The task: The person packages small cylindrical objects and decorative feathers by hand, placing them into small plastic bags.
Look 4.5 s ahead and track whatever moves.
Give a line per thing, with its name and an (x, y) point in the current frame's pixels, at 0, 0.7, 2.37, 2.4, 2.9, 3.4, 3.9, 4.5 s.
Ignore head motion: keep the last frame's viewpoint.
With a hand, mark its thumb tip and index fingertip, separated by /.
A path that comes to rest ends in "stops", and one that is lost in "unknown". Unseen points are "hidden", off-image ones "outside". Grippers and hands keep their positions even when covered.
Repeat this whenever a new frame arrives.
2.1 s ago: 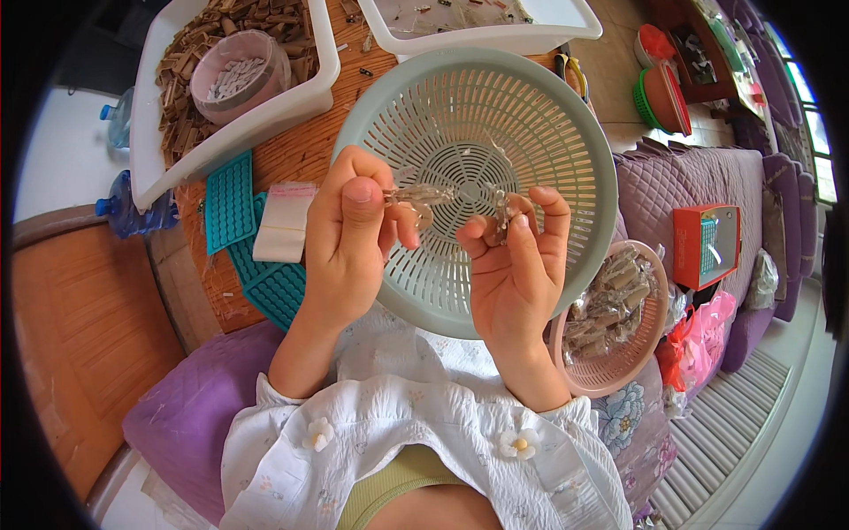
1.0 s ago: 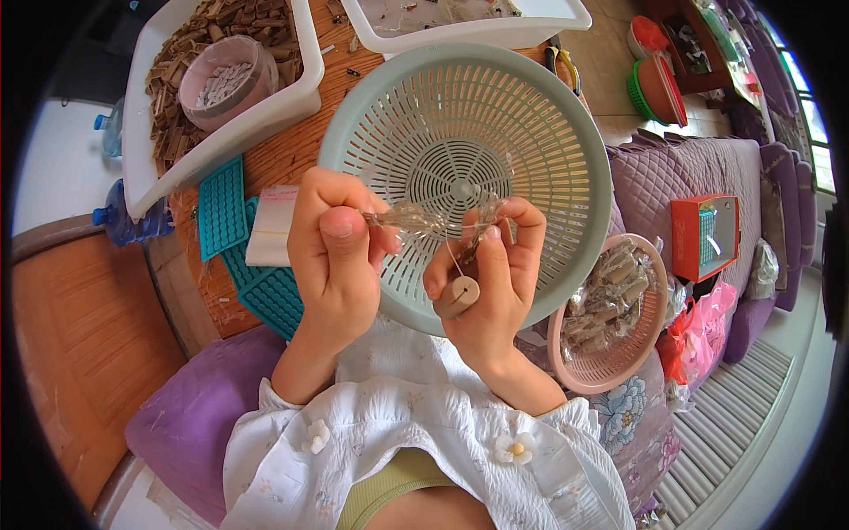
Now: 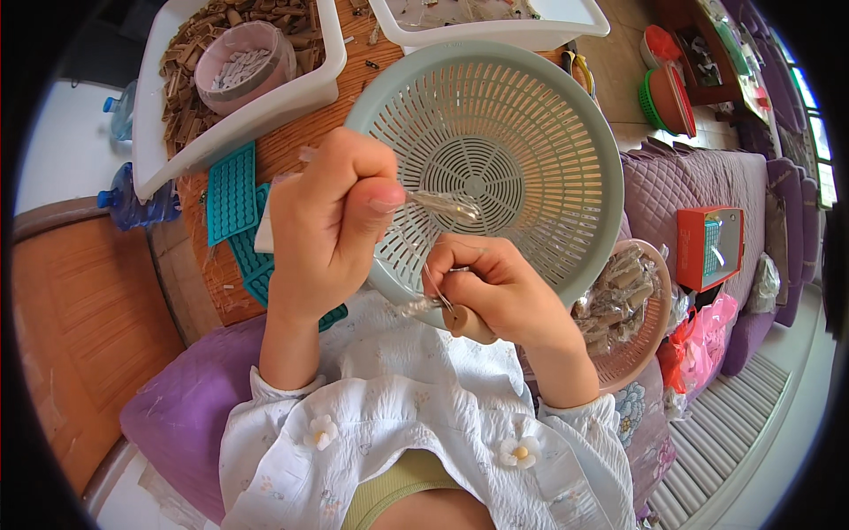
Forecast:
tan cylinder with silvery tassel on a string: (467, 322) (484, 354) (464, 207) (464, 207) (522, 271) (484, 287) (449, 246) (489, 186)
stack of small plastic bags with pink strips: (265, 225) (265, 225) (265, 225) (265, 225) (265, 225) (265, 225) (265, 225) (291, 210)
left hand: (404, 183)/(381, 191) (408, 220)/(412, 224) (412, 190)/(419, 203) (411, 191)/(420, 204) (405, 183)/(401, 191) (418, 207)/(411, 211) (449, 272)/(426, 265) (287, 206)/(255, 204)
right hand: (445, 277)/(438, 286) (434, 334)/(423, 349) (480, 245)/(463, 260) (478, 245)/(463, 260) (480, 273)/(480, 264) (483, 311)/(478, 271) (471, 257)/(438, 214) (501, 209)/(489, 159)

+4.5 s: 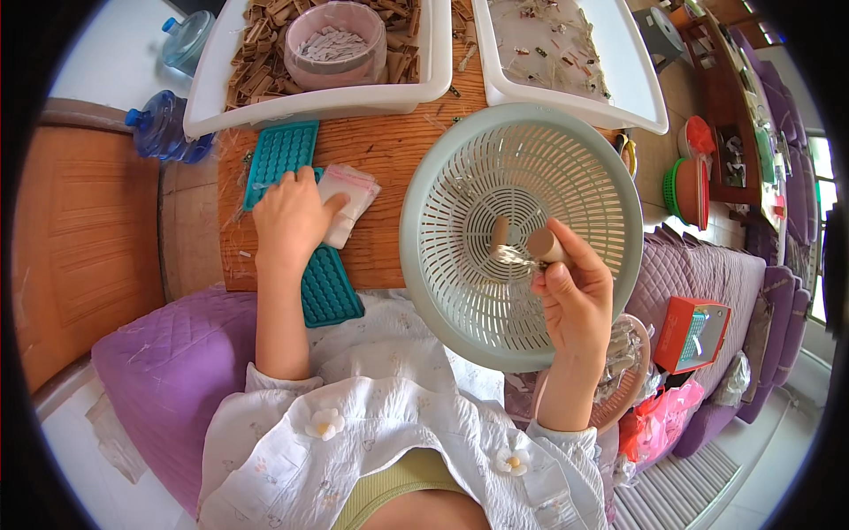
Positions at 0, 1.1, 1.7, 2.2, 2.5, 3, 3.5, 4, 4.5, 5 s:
tan cylinder with silvery tassel on a string: (544, 246) (574, 231) (536, 232) (551, 248) (499, 246) (475, 259) (459, 269) (440, 278) (476, 253) (472, 266)
small clear plastic bag: (342, 199) (340, 130) (429, 195) (446, 218) (447, 244) (436, 256) (445, 264) (447, 259) (476, 234) (480, 255)
stack of small plastic bags with pink strips: (345, 203) (379, 166) stops
left hand: (336, 196)/(304, 183) (353, 147)/(349, 146) (410, 240)/(408, 207) (419, 268)/(419, 228) (431, 286)/(432, 238) (450, 294)/(450, 236) (462, 295)/(443, 232) (466, 252)/(445, 175) (477, 233)/(453, 160) (458, 216)/(455, 209)
right hand: (549, 269)/(550, 223) (569, 252)/(581, 211) (520, 250)/(544, 210) (537, 269)/(562, 222) (499, 262)/(497, 228) (493, 272)/(496, 247) (479, 275)/(476, 256) (477, 284)/(466, 240) (475, 293)/(516, 165) (477, 296)/(494, 201)

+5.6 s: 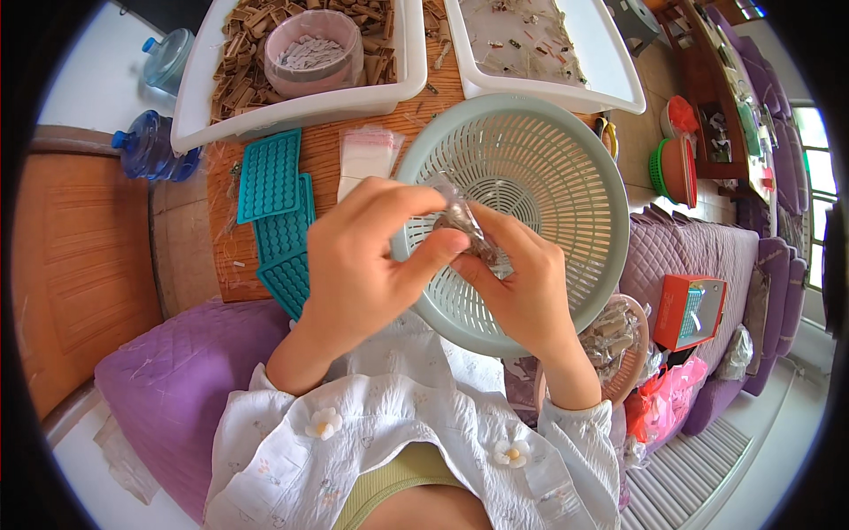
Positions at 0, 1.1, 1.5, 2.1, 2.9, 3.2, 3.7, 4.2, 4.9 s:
tan cylinder with silvery tassel on a string: (472, 238) (496, 225) (510, 225) (509, 242) (503, 243) (500, 243) (503, 231) (470, 250) (494, 255)
small clear plastic bag: (464, 225) (489, 212) (504, 200) (505, 224) (506, 230) (499, 222) (496, 210) (483, 240) (503, 253)
left hand: (458, 227)/(429, 202) (456, 194)/(462, 176) (471, 187)/(471, 177) (481, 235)/(474, 210) (467, 244)/(472, 217) (475, 246)/(467, 219) (472, 236)/(472, 232) (491, 283)/(485, 212) (461, 228)/(473, 209)
right hand: (463, 262)/(469, 205) (491, 232)/(495, 180) (503, 221)/(510, 175) (497, 264)/(486, 199) (495, 277)/(478, 214) (477, 274)/(493, 193) (476, 249)/(504, 173) (492, 274)/(462, 198) (468, 252)/(465, 218)

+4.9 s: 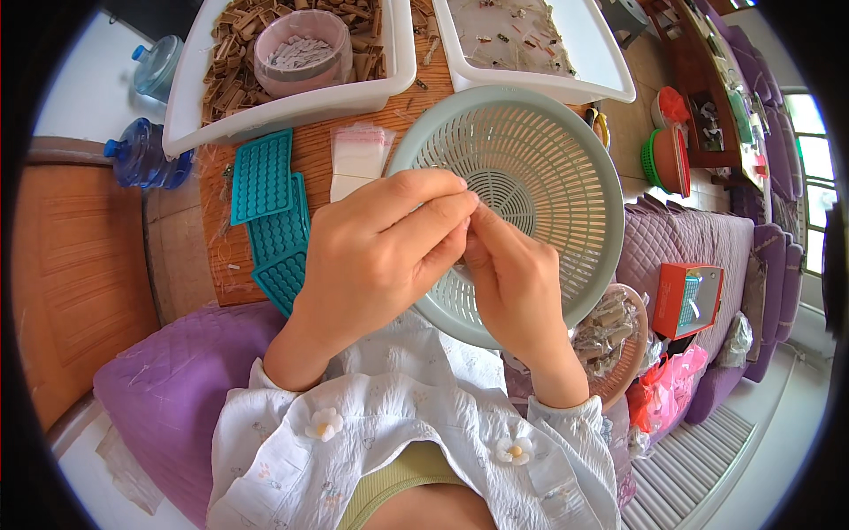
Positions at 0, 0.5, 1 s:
tan cylinder with silvery tassel on a string: (489, 242) (503, 245) (510, 308)
small clear plastic bag: (498, 239) (511, 248) (519, 300)
left hand: (454, 216)/(466, 196) (386, 219)/(391, 208) (487, 257)/(476, 254)
right hand: (462, 241)/(459, 207) (539, 235)/(510, 202) (564, 249)/(517, 251)

